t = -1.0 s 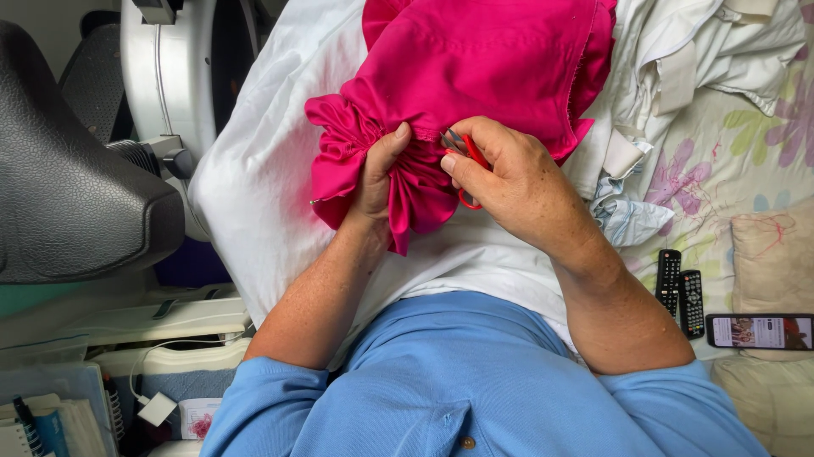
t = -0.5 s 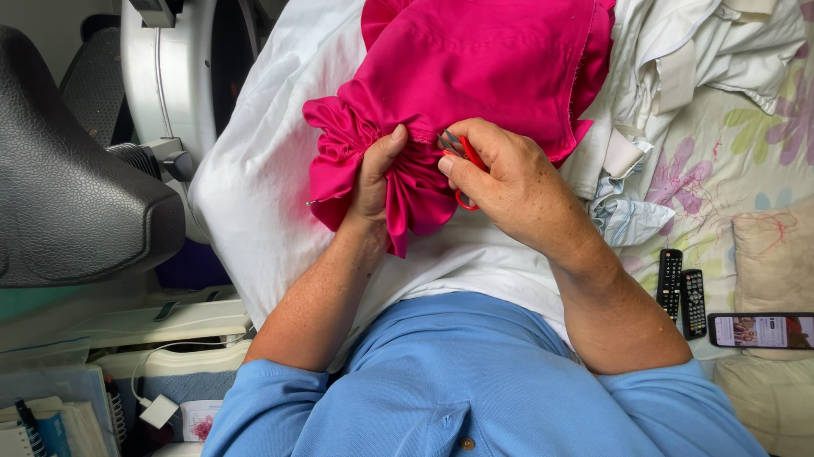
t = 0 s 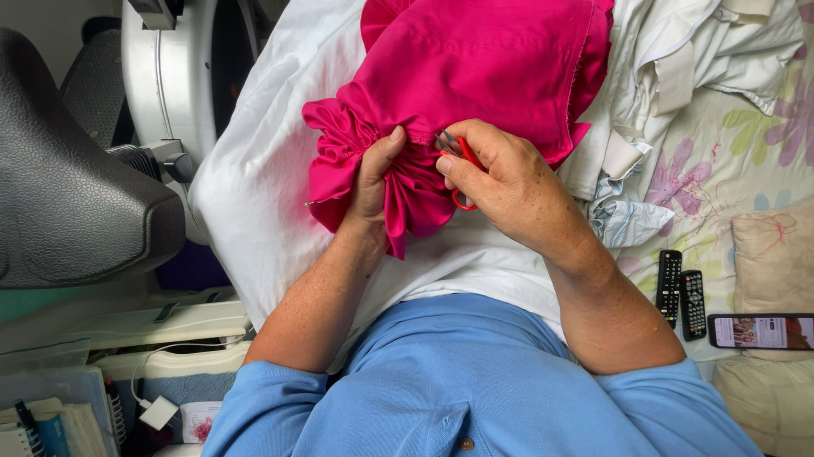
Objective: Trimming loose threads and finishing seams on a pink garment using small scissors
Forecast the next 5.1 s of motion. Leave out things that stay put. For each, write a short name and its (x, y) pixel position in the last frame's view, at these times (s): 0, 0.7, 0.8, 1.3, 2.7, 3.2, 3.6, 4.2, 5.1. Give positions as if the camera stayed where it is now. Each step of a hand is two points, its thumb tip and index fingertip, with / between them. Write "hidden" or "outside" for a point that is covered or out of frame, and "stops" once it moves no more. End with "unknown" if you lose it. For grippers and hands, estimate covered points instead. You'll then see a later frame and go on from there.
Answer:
small red thread scissors: (464, 163) (464, 162) (463, 163) (465, 170) (472, 180) (475, 167) (480, 167) (481, 168) (487, 163)
left hand: (402, 134)/(444, 130) (415, 142)/(447, 140) (413, 142)/(445, 140) (409, 144)/(440, 140) (423, 150)/(450, 143) (426, 144)/(446, 136) (427, 148)/(444, 131) (425, 153)/(439, 134) (431, 149)/(444, 127)
right hand: (443, 160)/(434, 148) (450, 156)/(444, 154) (450, 158)/(441, 154) (447, 165)/(440, 155) (460, 154)/(443, 151) (462, 168)/(452, 160) (468, 169)/(452, 160) (470, 165)/(453, 162) (476, 160)/(459, 153)

